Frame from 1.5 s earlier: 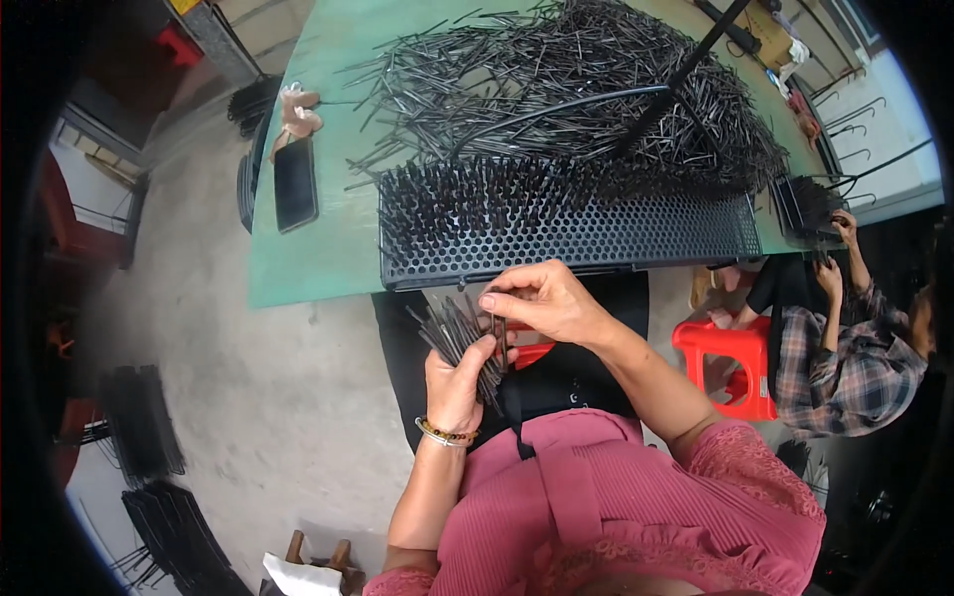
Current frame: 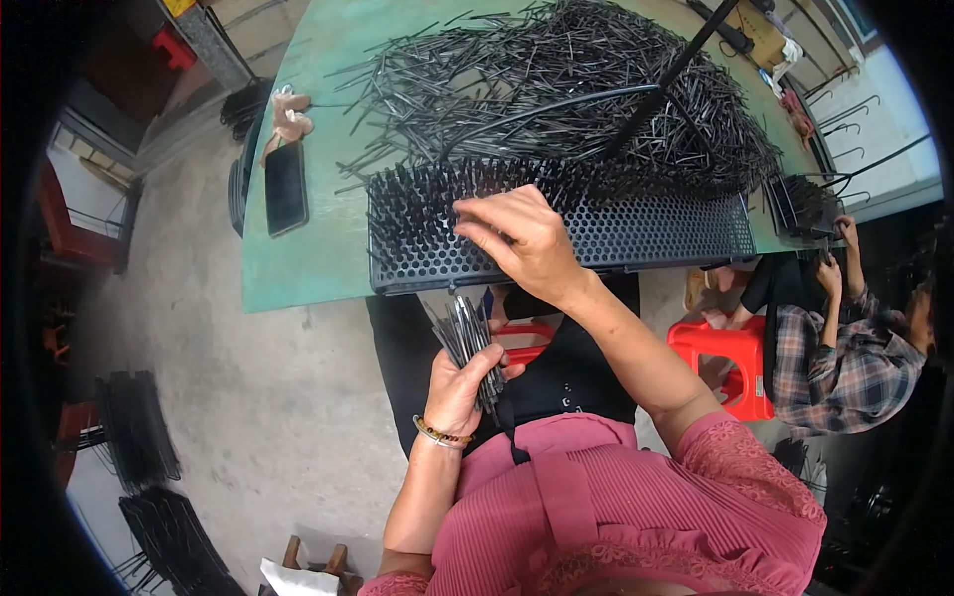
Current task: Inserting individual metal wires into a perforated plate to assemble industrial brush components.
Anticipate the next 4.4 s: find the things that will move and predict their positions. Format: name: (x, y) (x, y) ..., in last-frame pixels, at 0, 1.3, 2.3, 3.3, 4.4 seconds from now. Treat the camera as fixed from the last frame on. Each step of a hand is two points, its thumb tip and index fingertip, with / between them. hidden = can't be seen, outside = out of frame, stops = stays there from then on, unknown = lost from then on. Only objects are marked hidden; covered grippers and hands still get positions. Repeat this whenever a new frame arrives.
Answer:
left hand: (498, 346)/(499, 327) (489, 343)/(490, 326) (490, 326)/(494, 316) (497, 338)/(500, 319) (507, 336)/(509, 321)
right hand: (467, 230)/(466, 210) (479, 241)/(469, 221) (469, 222)/(469, 198) (466, 239)/(462, 216) (519, 198)/(523, 188)

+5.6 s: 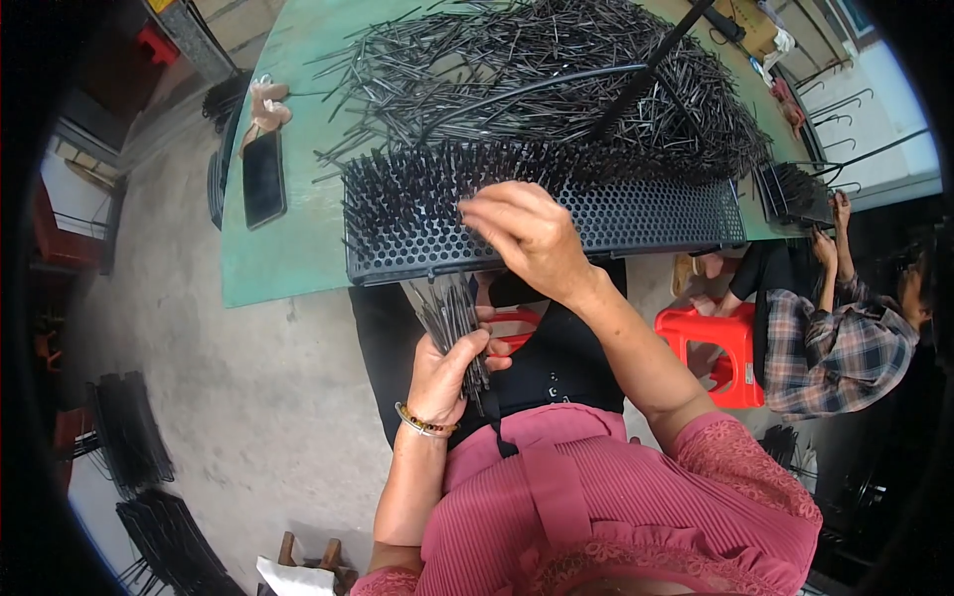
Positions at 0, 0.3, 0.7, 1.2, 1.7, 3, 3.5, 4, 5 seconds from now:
bundle of metal wires: (452, 319) (448, 321) (433, 329) (426, 333) (433, 331) (434, 330) (424, 329) (415, 336) (439, 330)
few thin metal wires: hidden hidden (456, 285) (410, 227) (410, 225) hidden hidden hidden hidden
few thin metal wires: hidden hidden hidden hidden hidden (462, 304) (459, 298) (452, 226) hidden
left hand: (482, 331)/(487, 314) (481, 332)/(487, 314) (459, 328)/(467, 309) (451, 331)/(455, 312) (461, 336)/(466, 314) (461, 330)/(468, 312) (458, 321)/(461, 308) (437, 318)/(442, 314) (464, 329)/(468, 322)
right hand: (480, 219)/(475, 202) (474, 248)/(472, 231) (450, 268)/(449, 267) (417, 212)/(415, 194) (423, 224)/(420, 207) (453, 276)/(451, 280) (454, 270)/(450, 266) (466, 215)/(457, 199) (439, 227)/(431, 209)

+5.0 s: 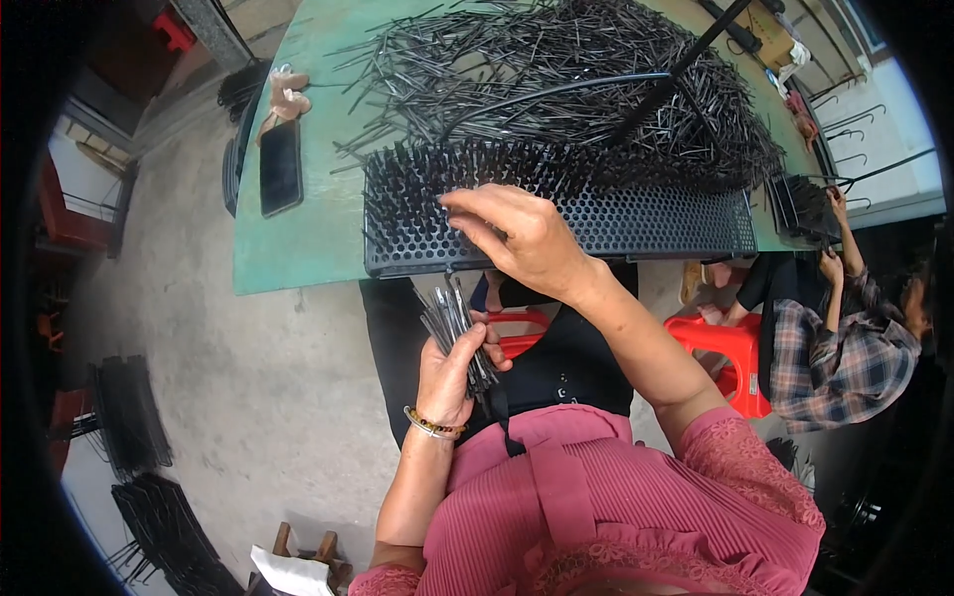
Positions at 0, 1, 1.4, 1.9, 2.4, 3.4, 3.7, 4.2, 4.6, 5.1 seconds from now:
bundle of metal wires: (453, 326) (448, 326) (450, 326) (458, 323) (446, 322) (417, 330) (416, 330) (388, 324) (378, 328) (412, 304)
left hand: (479, 325)/(483, 319) (477, 332)/(486, 315) (477, 333)/(484, 318) (482, 332)/(493, 320) (477, 329)/(483, 309) (443, 321)/(450, 313) (445, 323)/(448, 313) (409, 318)/(415, 298) (387, 314)/(395, 296) (456, 303)/(440, 275)
right hand: (460, 223)/(453, 204) (468, 236)/(460, 214) (462, 256)/(456, 236) (471, 223)/(463, 200) (467, 234)/(459, 216) (413, 220)/(407, 198) (386, 214)/(387, 195) (388, 246)/(387, 229) (384, 242)/(394, 234) (481, 244)/(427, 249)

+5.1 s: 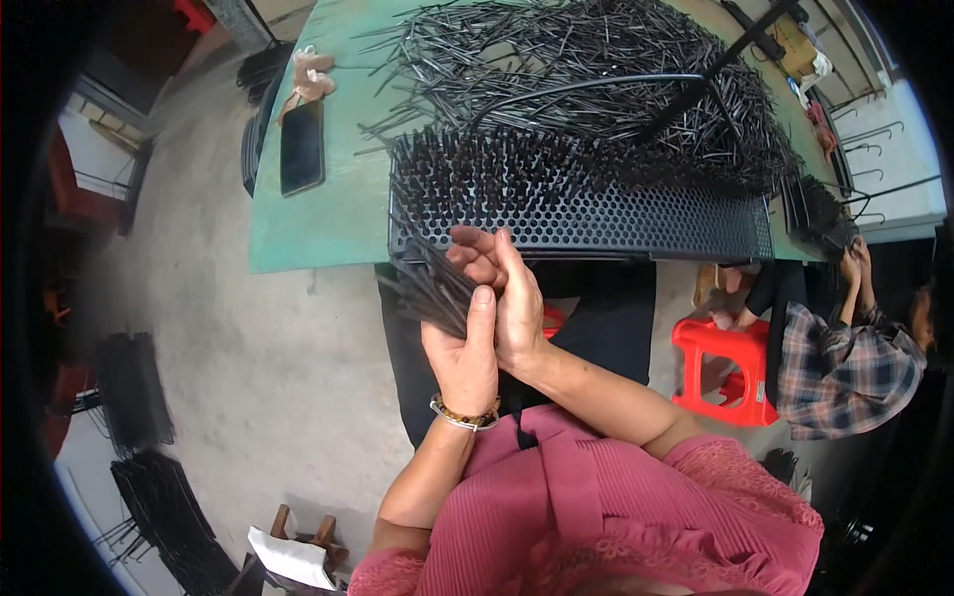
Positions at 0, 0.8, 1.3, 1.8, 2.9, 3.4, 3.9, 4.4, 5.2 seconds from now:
bundle of metal wires: (437, 289) (454, 315) (447, 314) (423, 311) (436, 312) (447, 312) (453, 311) (453, 311) (465, 305)
few thin metal wires: hidden (476, 284) (486, 282) (480, 243) hidden hidden hidden hidden hidden
left hand: (482, 291)/(467, 261) (482, 316)/(492, 306) (480, 317)/(484, 305) (456, 307)/(456, 297) (471, 313)/(469, 302) (480, 313)/(480, 304) (481, 311)/(486, 299) (476, 311)/(488, 305) (503, 309)/(505, 291)
right hand: (510, 232)/(455, 235) (478, 286)/(478, 293) (480, 272)/(477, 257) (486, 221)/(480, 205) (433, 222)/(431, 199) (432, 221)/(428, 203) (443, 217)/(443, 202) (441, 214)/(445, 204) (521, 204)/(509, 192)

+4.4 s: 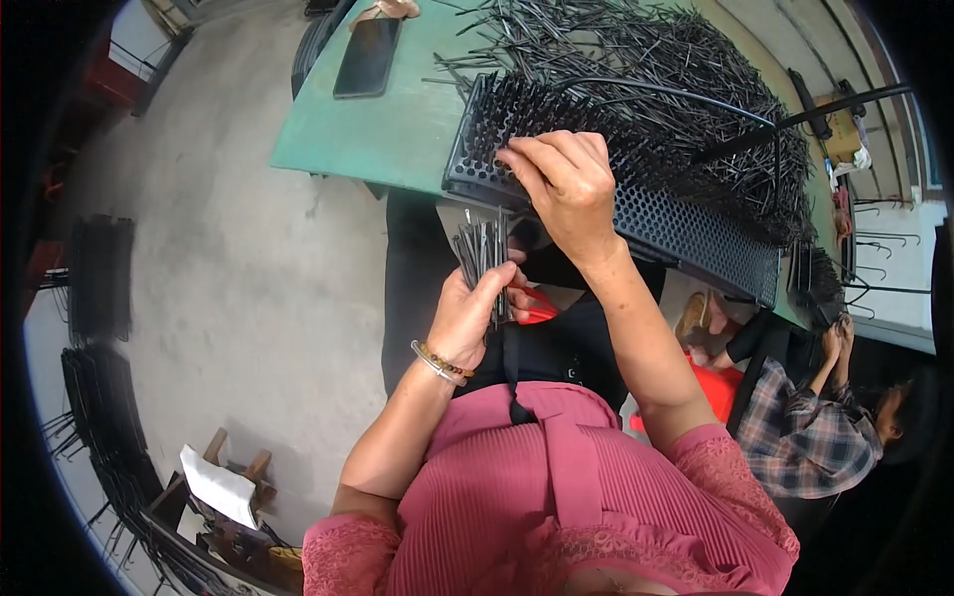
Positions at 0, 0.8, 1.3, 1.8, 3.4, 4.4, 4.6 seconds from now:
bundle of metal wires: (484, 258) (500, 255) (480, 237) (483, 232) (461, 257) stops
few thin metal wires: hidden (578, 197) (562, 157) (593, 166) hidden hidden hidden
single metal wire: hidden (542, 194) (526, 186) (525, 179) (508, 206) stops
left hand: (510, 263)/(520, 262) (539, 267)/(541, 253) (511, 223)/(517, 227) (514, 209)/(513, 222) (496, 260)/(487, 252) stops
right hand: (510, 156)/(520, 146) (595, 171)/(584, 156) (576, 136)/(574, 120) (604, 150)/(605, 132) (584, 187)/(579, 157) stops

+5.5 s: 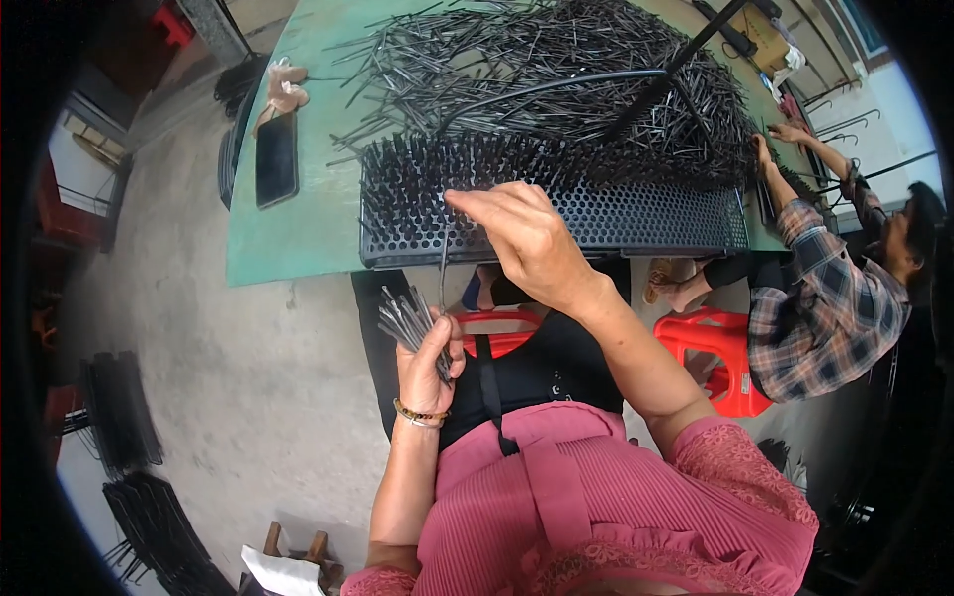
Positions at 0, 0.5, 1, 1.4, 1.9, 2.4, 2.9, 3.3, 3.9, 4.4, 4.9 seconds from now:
bundle of metal wires: (413, 323) (415, 323) (415, 323) (418, 323) (417, 320) (432, 318) stops
few thin metal wires: hidden hidden hidden hidden hidden hidden hidden hidden hidden (473, 294) (459, 212)
left hand: (443, 322)/(438, 314) (447, 323)/(445, 314) (446, 322)/(441, 314) (446, 321)/(444, 313) (450, 323)/(446, 313) (455, 323)/(466, 313) (451, 320)/(456, 306) (454, 319)/(457, 299) (463, 326)/(469, 306) (470, 317)/(471, 303) (458, 316)/(458, 305)
right hand: (488, 223)/(460, 198) (491, 220)/(470, 199) (499, 212)/(489, 199) (492, 219)/(475, 208) (483, 248)/(473, 215) (441, 204)/(438, 176) (439, 208)/(439, 185) (431, 226)/(426, 205) (452, 287)/(453, 267) (472, 268)/(460, 266) (476, 186)/(461, 170)

